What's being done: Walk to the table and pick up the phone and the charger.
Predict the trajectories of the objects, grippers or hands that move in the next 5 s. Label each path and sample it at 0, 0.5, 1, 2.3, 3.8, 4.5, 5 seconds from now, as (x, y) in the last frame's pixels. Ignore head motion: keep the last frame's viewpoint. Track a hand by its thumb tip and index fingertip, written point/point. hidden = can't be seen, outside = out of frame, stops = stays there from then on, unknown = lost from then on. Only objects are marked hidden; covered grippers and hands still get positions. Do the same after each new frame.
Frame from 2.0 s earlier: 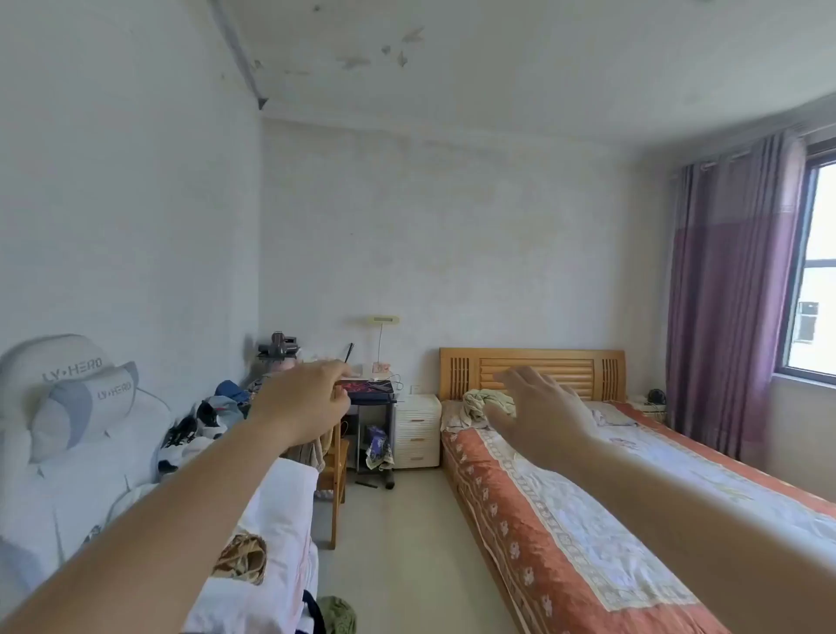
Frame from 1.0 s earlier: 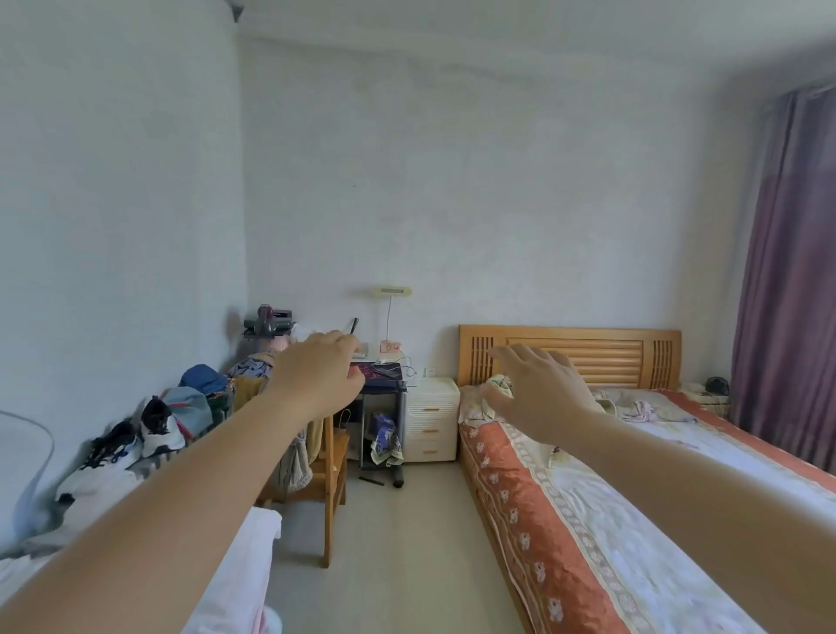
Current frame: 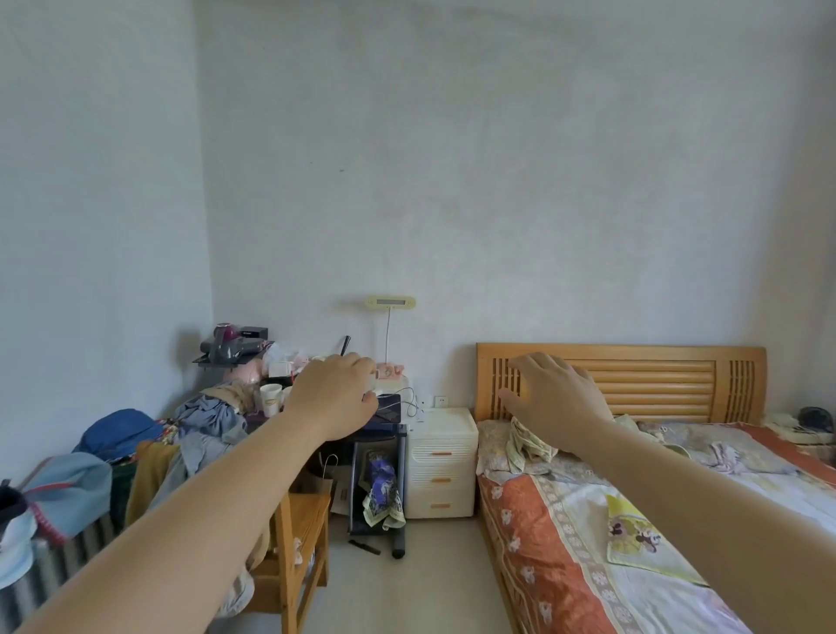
left hand: (372, 384)/(374, 367) (392, 354)/(389, 341) (401, 330)/(399, 325) (402, 339)/(398, 336) (377, 405)/(368, 407) (373, 413)/(365, 411) (372, 412)/(365, 411)
right hand: (501, 387)/(510, 361) (470, 352)/(477, 337) (456, 333)/(459, 323) (433, 338)/(432, 335) (384, 397)/(381, 396) (374, 390)/(383, 386) (368, 390)/(380, 387)

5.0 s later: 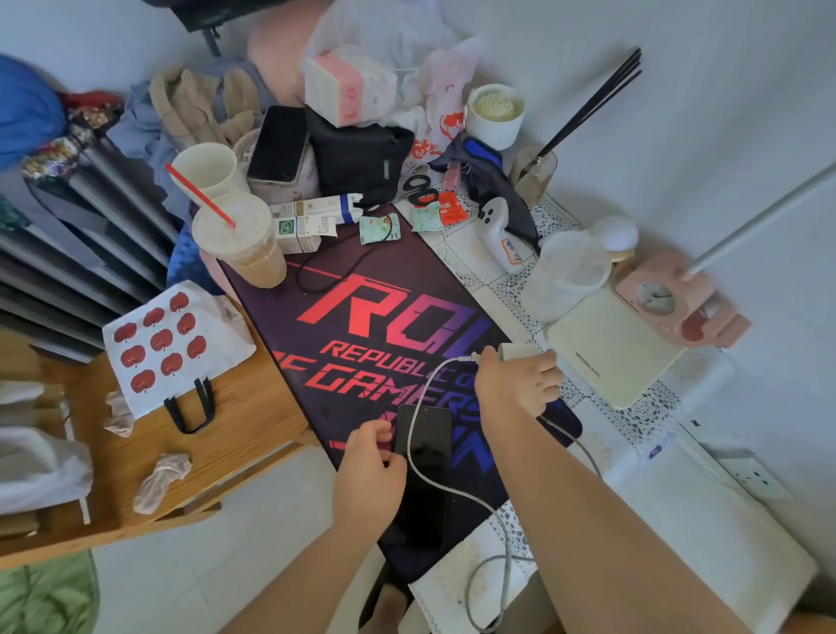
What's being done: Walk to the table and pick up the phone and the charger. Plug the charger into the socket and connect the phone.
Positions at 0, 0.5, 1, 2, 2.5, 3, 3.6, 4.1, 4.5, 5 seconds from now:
black smartphone: (422, 473) (422, 473) (421, 469) (430, 476) (464, 469) (644, 492) (762, 523) (706, 487) (676, 479) (656, 481)
white charger plug: (520, 352) (524, 357) (527, 402) (535, 410) (593, 431) outside outside (790, 557) (761, 523) (753, 495)
white charging cable: (470, 497) (465, 532) (522, 541) (546, 540) (586, 555) (745, 632) outside (720, 603) (688, 576) (672, 564)
left hand: (395, 452)/(390, 422) (401, 447)/(391, 420) (446, 460)/(390, 430) (453, 464)/(403, 442) (482, 450)/(475, 442) (695, 490)/(684, 476) outside/(827, 514) (762, 493)/(753, 478) (723, 479)/(715, 468) (702, 477)/(691, 465)
right hand: (491, 347)/(551, 355) (496, 374)/(539, 334) (523, 427)/(529, 372) (518, 422)/(546, 380) (569, 438)/(596, 417) (824, 553)/outside outside (776, 544)/(786, 536) (762, 514)/(756, 506) (756, 488)/(751, 484)

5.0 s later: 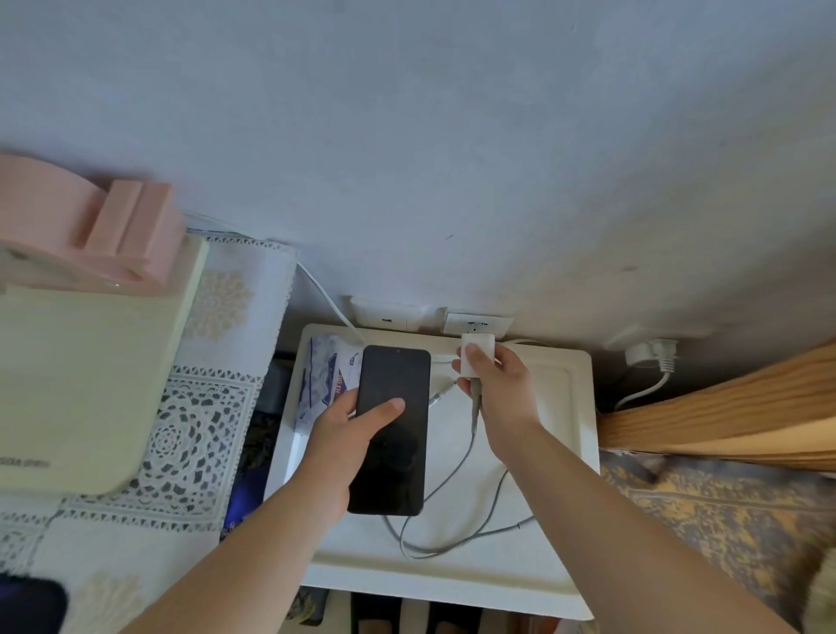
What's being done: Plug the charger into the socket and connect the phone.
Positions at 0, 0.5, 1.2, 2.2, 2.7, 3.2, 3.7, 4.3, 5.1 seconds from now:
black smartphone: (389, 430) (389, 426) (389, 431) (381, 429) (370, 423) (356, 425) (358, 429) (425, 384) (451, 388)
white charging cable: (451, 529) (449, 518) (449, 514) (452, 508) (432, 516) (429, 517) (424, 522) (448, 530) (462, 531)
left hand: (402, 398)/(394, 387) (401, 396)/(394, 384) (400, 402)/(393, 392) (392, 396)/(386, 380) (381, 395)/(378, 379) (367, 397)/(361, 381) (368, 402)/(363, 387) (438, 359)/(430, 352) (463, 364)/(453, 359)
right hand: (473, 344)/(474, 338) (470, 341)/(464, 339) (472, 337)/(475, 335) (470, 326)/(466, 334) (465, 402)/(473, 371) (425, 393)/(439, 401) (428, 406)/(433, 405) (439, 543)/(444, 523) (445, 535)/(454, 515)

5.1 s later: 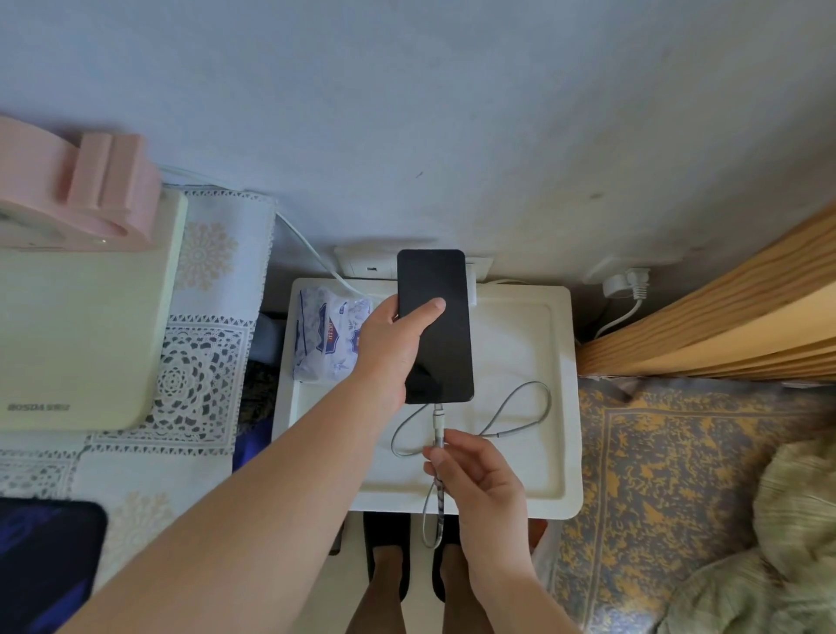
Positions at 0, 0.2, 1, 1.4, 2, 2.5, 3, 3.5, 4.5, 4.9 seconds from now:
black smartphone: (435, 325) (434, 327) (435, 336) (440, 336) (433, 335) (442, 335) (452, 355) (451, 362) (464, 372) (504, 387)
white charging cable: (451, 448) (454, 449) (457, 447) (458, 450) (457, 451) (456, 448) (463, 452) (461, 455) (456, 488) (450, 514)
left hand: (444, 301)/(436, 299) (443, 302)/(435, 299) (439, 306)/(431, 308) (444, 307)/(437, 308) (438, 307)/(432, 308) (449, 311)/(443, 312) (421, 299)/(437, 324) (420, 317)/(445, 337) (432, 328)/(467, 352) (467, 346)/(499, 361)
right hand: (435, 451)/(441, 433) (448, 443)/(450, 427) (443, 456)/(451, 439) (444, 451)/(450, 434) (442, 457)/(450, 439) (442, 456)/(449, 442) (443, 483)/(450, 469) (444, 492)/(451, 477) (450, 486)/(463, 461) (466, 465)/(531, 405)

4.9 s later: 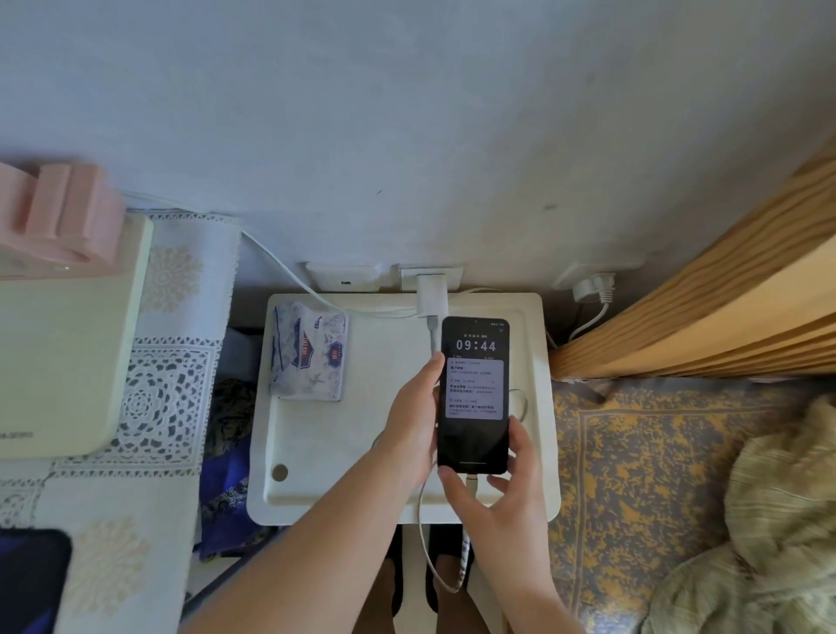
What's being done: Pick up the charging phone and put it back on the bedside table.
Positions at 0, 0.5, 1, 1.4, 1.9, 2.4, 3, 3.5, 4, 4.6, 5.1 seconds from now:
black smartphone: (474, 395) (501, 419) (521, 433) (529, 447) (610, 520) outside (691, 486) outside outside (786, 511) (519, 425)
white charging cable: (425, 523) (395, 463) (390, 467) (391, 478) (480, 536) (505, 562) (387, 624) outside outside outside (352, 533)
left hand: (437, 355)/(471, 369) (466, 377)/(498, 395) (459, 408)/(489, 416) (468, 479)/(506, 436) (471, 614)/(511, 558) (481, 562)/(480, 559) (369, 609)/(351, 582) (348, 619)/(375, 581) outside/(412, 619) outside/(411, 623) outside/(339, 628)
right hand: (439, 474)/(501, 411) (456, 484)/(529, 433) (482, 504)/(551, 447) (491, 522)/(562, 464) (541, 607)/(640, 547) outside (631, 567)/(719, 504) (781, 621)/outside outside (711, 629)/outside (487, 487)/(542, 440)

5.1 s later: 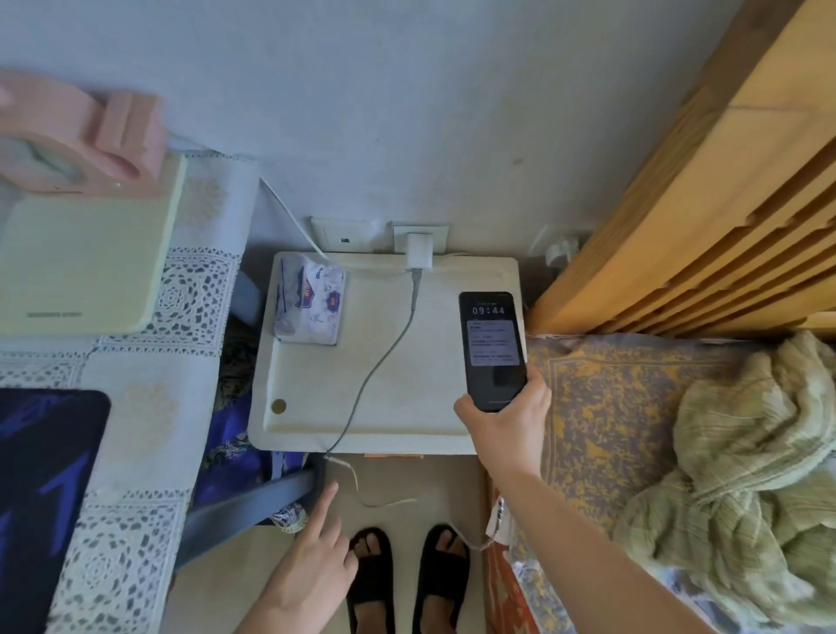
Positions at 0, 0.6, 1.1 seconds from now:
black smartphone: (492, 350) (466, 336) (462, 339)
left hand: (325, 553)/(328, 541) (323, 521)/(314, 555) (338, 531)/(333, 556)
right hand: (464, 401)/(512, 365) (440, 381)/(486, 352) (438, 382)/(493, 356)

